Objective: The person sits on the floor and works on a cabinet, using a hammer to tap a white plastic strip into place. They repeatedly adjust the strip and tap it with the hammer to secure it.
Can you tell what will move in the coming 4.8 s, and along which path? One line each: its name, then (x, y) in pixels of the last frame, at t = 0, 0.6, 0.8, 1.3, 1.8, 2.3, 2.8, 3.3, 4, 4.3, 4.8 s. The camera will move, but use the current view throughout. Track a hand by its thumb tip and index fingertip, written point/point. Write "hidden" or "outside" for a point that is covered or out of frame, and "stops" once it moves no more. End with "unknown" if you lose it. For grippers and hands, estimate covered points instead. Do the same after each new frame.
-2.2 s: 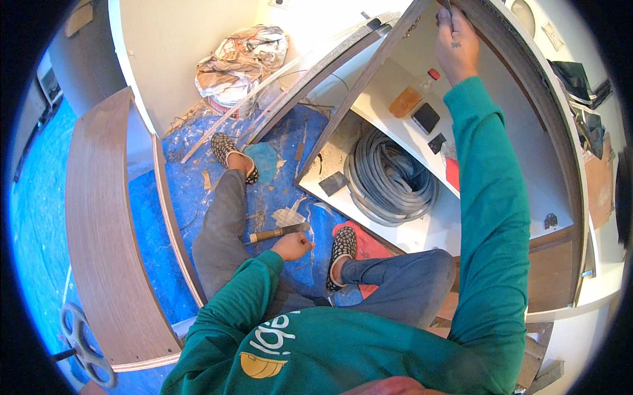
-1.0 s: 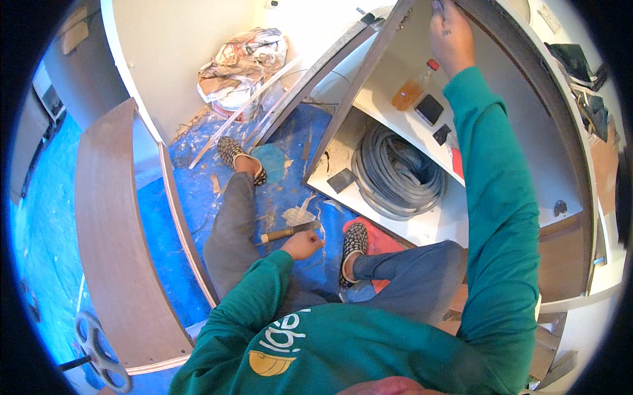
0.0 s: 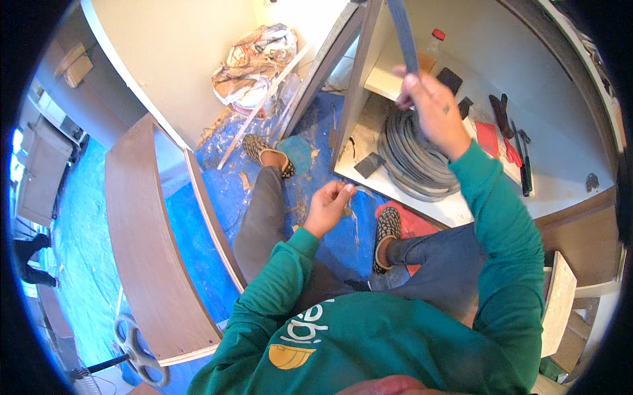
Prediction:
flat metal ruler: (408, 44) (384, 102) (387, 14) outside outside (320, 39) hidden hidden hidden outside (332, 9)
left hand: (349, 189)/(350, 194) (382, 125)/(394, 122) (375, 31)/(371, 17) outside outside (357, 45)/(329, 33) outside outside outside (393, 12)/outside (391, 15)/(356, 10)
right hand: (408, 79)/(392, 77) (385, 159)/(375, 159) (422, 181)/(417, 185) (420, 211)/(419, 213) (417, 216)/(420, 215) (416, 219)/(419, 217) (418, 219)/(421, 217) (416, 220)/(418, 217) (416, 219)/(418, 217) (425, 216)/(426, 213) (424, 217)/(427, 214)

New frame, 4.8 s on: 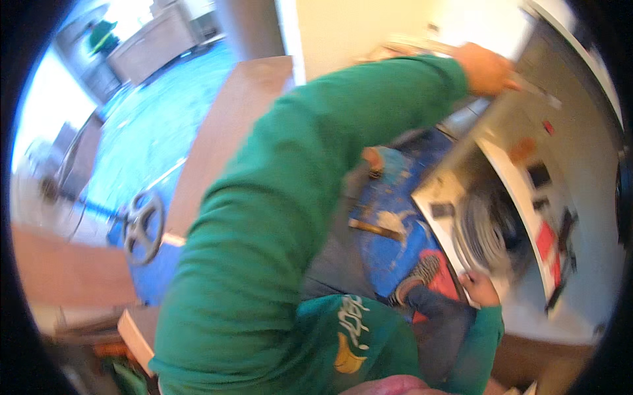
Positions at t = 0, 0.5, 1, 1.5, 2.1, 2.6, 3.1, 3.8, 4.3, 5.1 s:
flat metal ruler: (480, 64) (463, 87) (447, 108) (431, 128) (447, 119) (463, 111) (463, 93) (386, 182) (393, 198) (396, 196)
left hand: (519, 91)/(496, 74) (521, 74)/(497, 52) (508, 85)/(484, 65) (459, 146)/(441, 129) (505, 91)/(479, 72) (486, 126)/(463, 108) (492, 113)/(472, 93) (393, 192)/(392, 197) (398, 198)/(394, 209) (400, 195)/(395, 208)
right hand: (460, 278)/(463, 279) (456, 277)/(458, 278) (456, 280)/(459, 282) (455, 277)/(458, 280) (458, 281)/(462, 285) (455, 278)/(458, 281) (458, 280)/(461, 283) (470, 189)/(471, 192) (478, 137)/(481, 148) (514, 102)/(516, 115)

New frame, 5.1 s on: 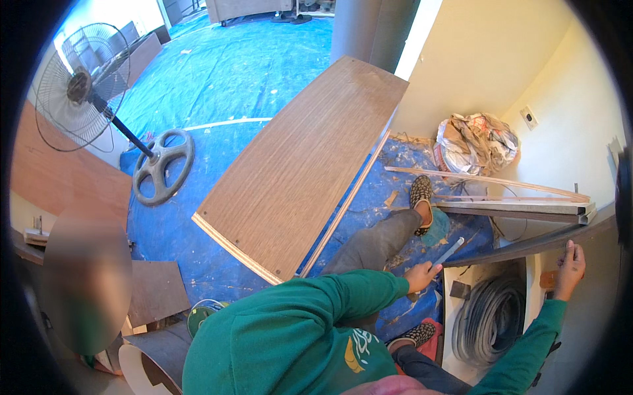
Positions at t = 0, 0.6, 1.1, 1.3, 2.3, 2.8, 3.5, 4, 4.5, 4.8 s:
right hand: (571, 241)/(567, 252) (596, 241)/(593, 242) (535, 257)/(536, 261) (513, 270)/(517, 281) (544, 247)/(541, 254) (499, 278)/(500, 281) (571, 248)/(576, 240) (597, 228)/(594, 230) (573, 240)/(574, 245) (547, 260)/(547, 261)

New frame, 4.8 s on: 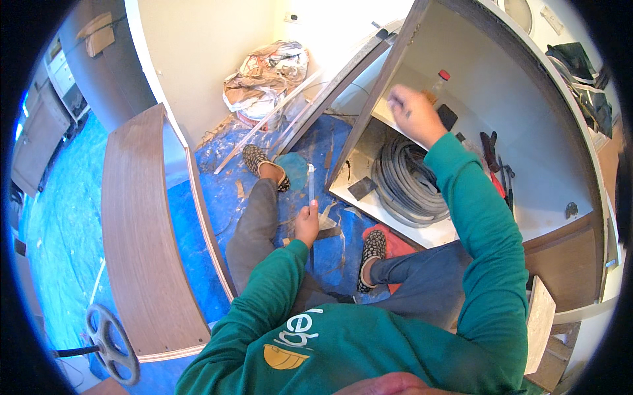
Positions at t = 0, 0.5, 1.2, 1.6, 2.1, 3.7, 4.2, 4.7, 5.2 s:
flat metal ruler: (311, 202) (311, 204) (314, 203) (310, 203) (313, 205) (335, 186) outside outside (334, 4)
left hand: (313, 202)/(314, 216) (314, 202)/(314, 216) (315, 202)/(316, 217) (312, 202)/(312, 216) (315, 204)/(315, 218) (337, 190)/(332, 196) (407, 13)/outside outside (394, 18)/(366, 6)
right hand: (390, 101)/(392, 102) (410, 29)/(413, 32) (406, 37)/(408, 39) (409, 54)/(407, 52) outside/(424, 1) (414, 206)/(414, 206) (411, 244)/(412, 240) (417, 245)/(418, 240) (416, 246)/(418, 242)

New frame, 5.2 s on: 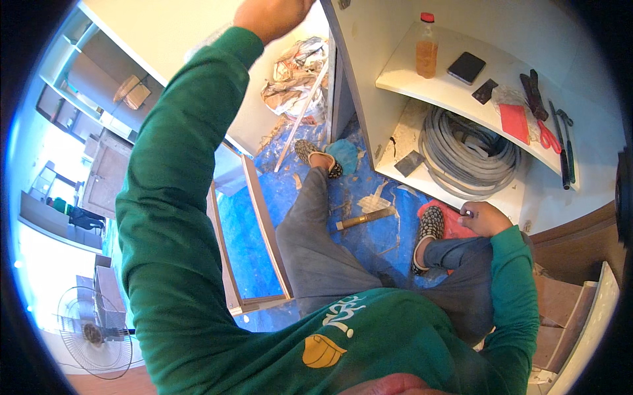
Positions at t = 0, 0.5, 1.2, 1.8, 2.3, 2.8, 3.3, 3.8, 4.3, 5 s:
flat metal ruler: (262, 14) (246, 1) (295, 55) (289, 28) (306, 42) (306, 58) (285, 21) (313, 77) (331, 115) (329, 149)
left hand: outside outside (340, 51)/(318, 42) (325, 14)/(303, 15) (335, 38)/(315, 37) (343, 52)/(324, 47) (323, 9)/(301, 13) (329, 3)/(308, 8) (358, 112)/(340, 109) (379, 158)/(362, 144)
right hand: (460, 222)/(465, 217) (461, 221)/(465, 217) (462, 221)/(466, 217) (462, 222)/(468, 218) (462, 221)/(467, 217) (463, 220)/(468, 216) (463, 220)/(467, 214) (465, 220)/(469, 217) (463, 223)/(468, 218) (390, 161)/(383, 142)

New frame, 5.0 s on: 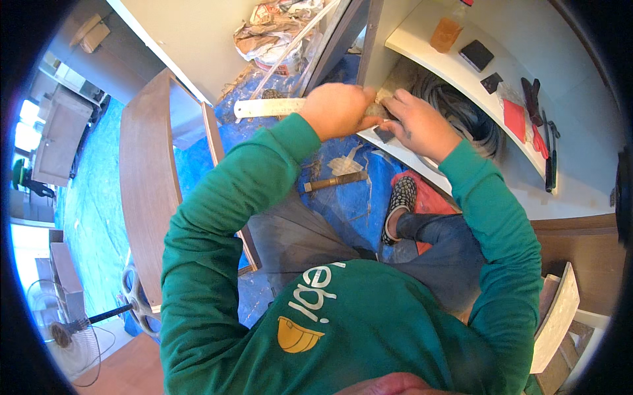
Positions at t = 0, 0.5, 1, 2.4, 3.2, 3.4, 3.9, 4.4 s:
flat metal ruler: (321, 104) (344, 36) (352, 17) (353, 103) (328, 47) (350, 65) (342, 120) (323, 105)
left hand: (381, 123)/(361, 103) (353, 53)/(333, 31) (360, 18)/(331, 11) (370, 104)/(353, 104) (375, 26)/(346, 31) (369, 69)/(343, 68) (355, 118)/(337, 119) (367, 45)/(344, 50)
right hand: (391, 128)/(387, 106) (426, 42)/(422, 14) (410, 9)/(401, 17) (388, 88)/(381, 92) (401, 14)/(391, 20) (386, 52)/(380, 63) (368, 103)/(364, 115) (393, 22)/(386, 32)

